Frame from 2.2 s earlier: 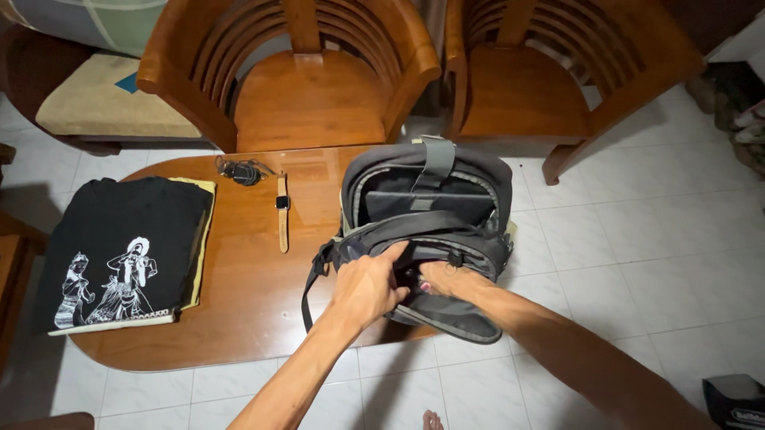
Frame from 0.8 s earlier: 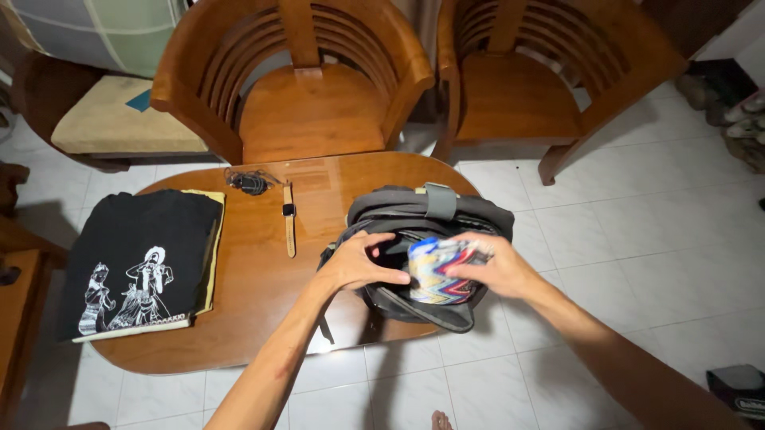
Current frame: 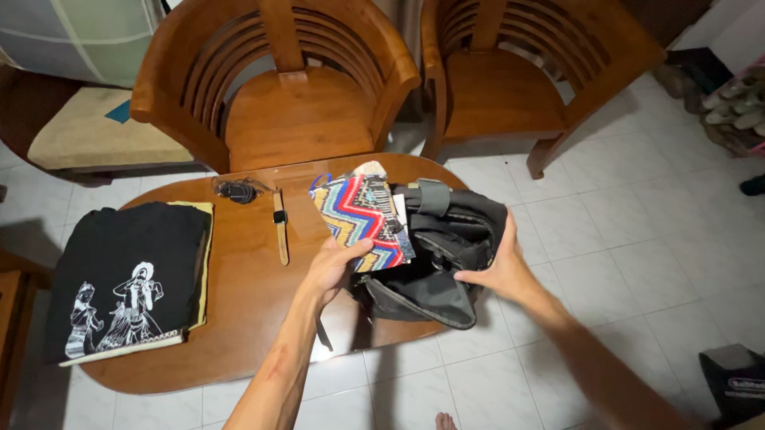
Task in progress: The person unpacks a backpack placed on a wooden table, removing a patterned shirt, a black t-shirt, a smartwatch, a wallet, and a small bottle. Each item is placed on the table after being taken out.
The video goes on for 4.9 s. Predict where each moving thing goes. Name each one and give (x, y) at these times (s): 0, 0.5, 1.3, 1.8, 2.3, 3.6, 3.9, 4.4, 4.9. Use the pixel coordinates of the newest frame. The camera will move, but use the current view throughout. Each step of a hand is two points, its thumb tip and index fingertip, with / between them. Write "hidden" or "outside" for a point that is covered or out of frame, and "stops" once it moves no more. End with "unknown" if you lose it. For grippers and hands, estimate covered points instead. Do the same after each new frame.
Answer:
dark gray backpack: (430, 257) (411, 214) (399, 210) (391, 184) (381, 182) (381, 182) (381, 182) (398, 202) (402, 203)
colorful zigzag-patterned wallet pouch: (362, 220) (295, 203) (314, 176) (303, 191) (260, 233) (231, 242) stops
left hand: (371, 243)/(372, 223) (302, 218)/(305, 209) (323, 176)/(322, 175) (307, 192)/(306, 188) (246, 238)/(243, 229) (168, 241)/(164, 232) (234, 218)/(230, 211) (332, 188)/(333, 196) (336, 175)/(342, 190)
right hand: (460, 268)/(505, 204) (463, 193)/(477, 169) (436, 165)/(438, 157) (406, 146)/(410, 132) (256, 230)/(257, 225) (274, 218)/(283, 215) (362, 178)/(368, 177) (441, 174)/(458, 153) (438, 173)/(444, 167)

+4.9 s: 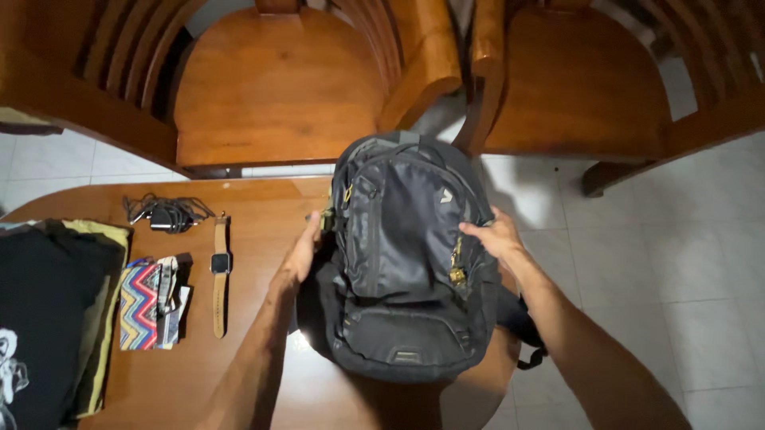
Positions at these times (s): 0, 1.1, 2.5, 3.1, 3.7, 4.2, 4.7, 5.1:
dark gray backpack: (406, 257) (428, 373) (434, 408) outside outside (424, 416) (401, 426) (394, 407)
left hand: (315, 215)/(327, 225) outside outside outside outside (346, 403)/(316, 342) (311, 409)/(325, 345) (301, 413)/(327, 347)
right hand: (462, 228)/(474, 213) (564, 426)/(569, 414) (366, 401)/(369, 384) outside (482, 421)/(510, 382) (496, 417)/(521, 366) outside (457, 427)/(541, 412)

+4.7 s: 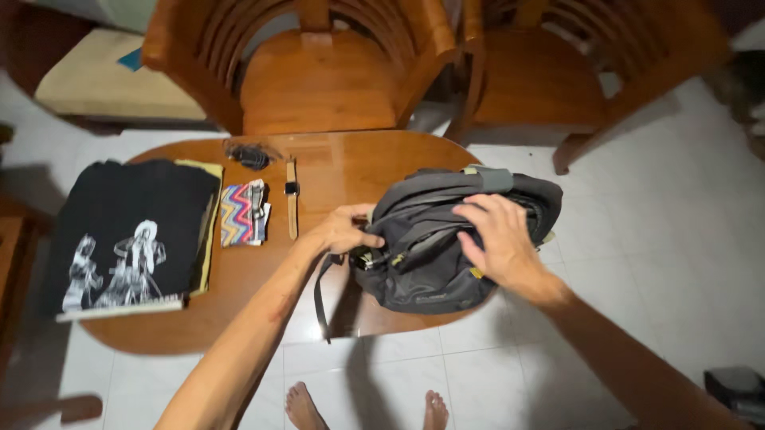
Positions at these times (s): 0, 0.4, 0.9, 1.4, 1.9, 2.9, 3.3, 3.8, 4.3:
dark gray backpack: (445, 239) (433, 235) (432, 239) (440, 246) (450, 261) (423, 209) (427, 210) (414, 179) (406, 189)
dark green roll-on deodorant bottle: hidden hidden hidden hidden hidden (370, 251) (375, 302) (439, 253) hidden
left hand: (381, 246)/(385, 210) (378, 238)/(387, 211) (387, 221)/(390, 201) (365, 237)/(381, 219) (366, 241)/(373, 226) (373, 196)/(384, 189) (375, 189)/(383, 186) (368, 171)/(371, 166) (351, 169)/(363, 161)
right hand: (464, 237)/(461, 211) (481, 230)/(530, 190) (451, 298)/(487, 263) (365, 277)/(363, 264) (371, 280)/(379, 280) (365, 261)/(379, 252) (397, 295)/(405, 286) (434, 226)/(461, 222) (447, 205)/(466, 198)

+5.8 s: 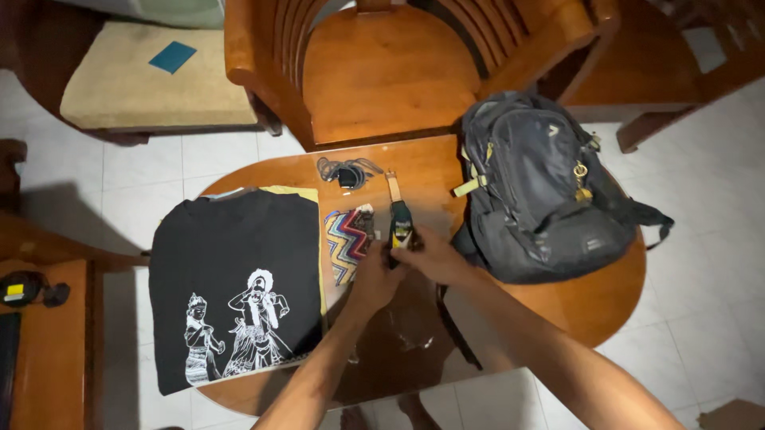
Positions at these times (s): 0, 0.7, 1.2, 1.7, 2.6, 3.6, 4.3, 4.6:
dark gray backpack: (544, 191) (544, 191) (544, 191) (544, 191) (544, 191) (524, 209) (552, 204) (571, 225)
dark green roll-on deodorant bottle: (400, 229) (413, 155) (407, 160) (418, 185) (390, 298) hidden hidden hidden
left hand: (407, 265)/(393, 243) (360, 205)/(350, 196) (355, 209)/(346, 203) (339, 230)/(333, 222) (311, 320)/(307, 310) (447, 160)/(451, 174) (514, 175)/(499, 162) (535, 221)/(534, 203)
right hand: (393, 252)/(394, 238) (407, 191)/(415, 183) (402, 196)/(418, 185) (414, 216)/(424, 211) (390, 311)/(403, 293) (580, 183)/(607, 156) (612, 193)/(607, 180) (631, 234)/(651, 212)

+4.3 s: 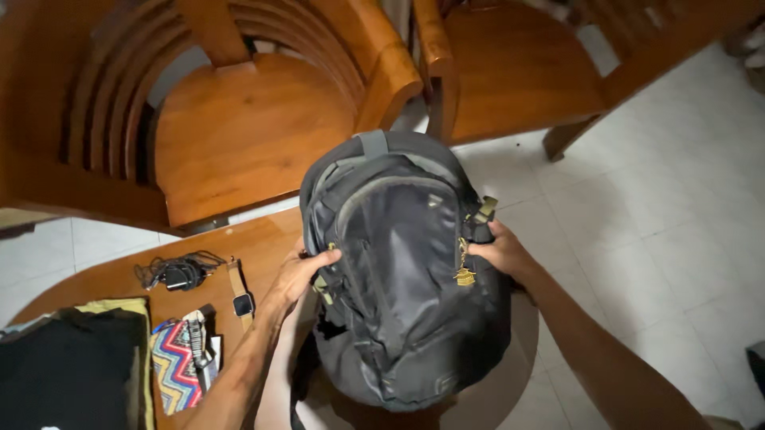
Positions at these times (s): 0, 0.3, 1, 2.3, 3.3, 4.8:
dark gray backpack: (406, 269) (422, 293) (457, 403) (460, 347) (444, 375) (390, 272)
square brown perfume bottle: hidden hidden hidden hidden outside (464, 260)
left hand: (334, 255)/(328, 237) (354, 314)/(356, 289) outside/(406, 386) (380, 422)/(406, 371) (369, 417)/(393, 376) (316, 252)/(314, 243)
right hand: (467, 247)/(464, 230) (489, 295)/(514, 261) outside/(468, 407) (368, 378)/(375, 368) outside (448, 274)/(451, 264)

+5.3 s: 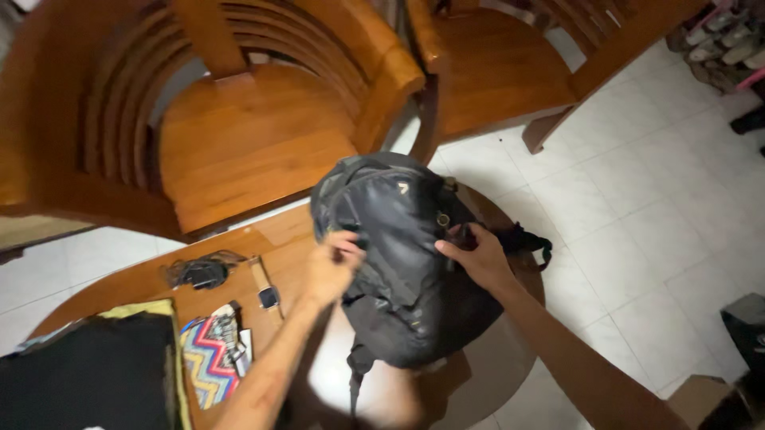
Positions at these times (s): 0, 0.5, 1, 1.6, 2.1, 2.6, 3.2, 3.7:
square brown perfume bottle: (463, 239) (289, 336) (273, 358) (308, 339) (301, 339) (314, 349) stops
left hand: (363, 253)/(356, 235) (287, 340)/(291, 319) (264, 374)/(257, 358) (218, 408)/(214, 401) (223, 407)/(218, 404) (214, 423)/(180, 393) outside outside
right hand: (440, 246)/(453, 237) (294, 374)/(290, 309) (290, 384)/(275, 338) (322, 355)/(314, 319) (319, 353)/(304, 322) (373, 325)/(368, 281) (470, 402)/(479, 338) outside/(576, 421)

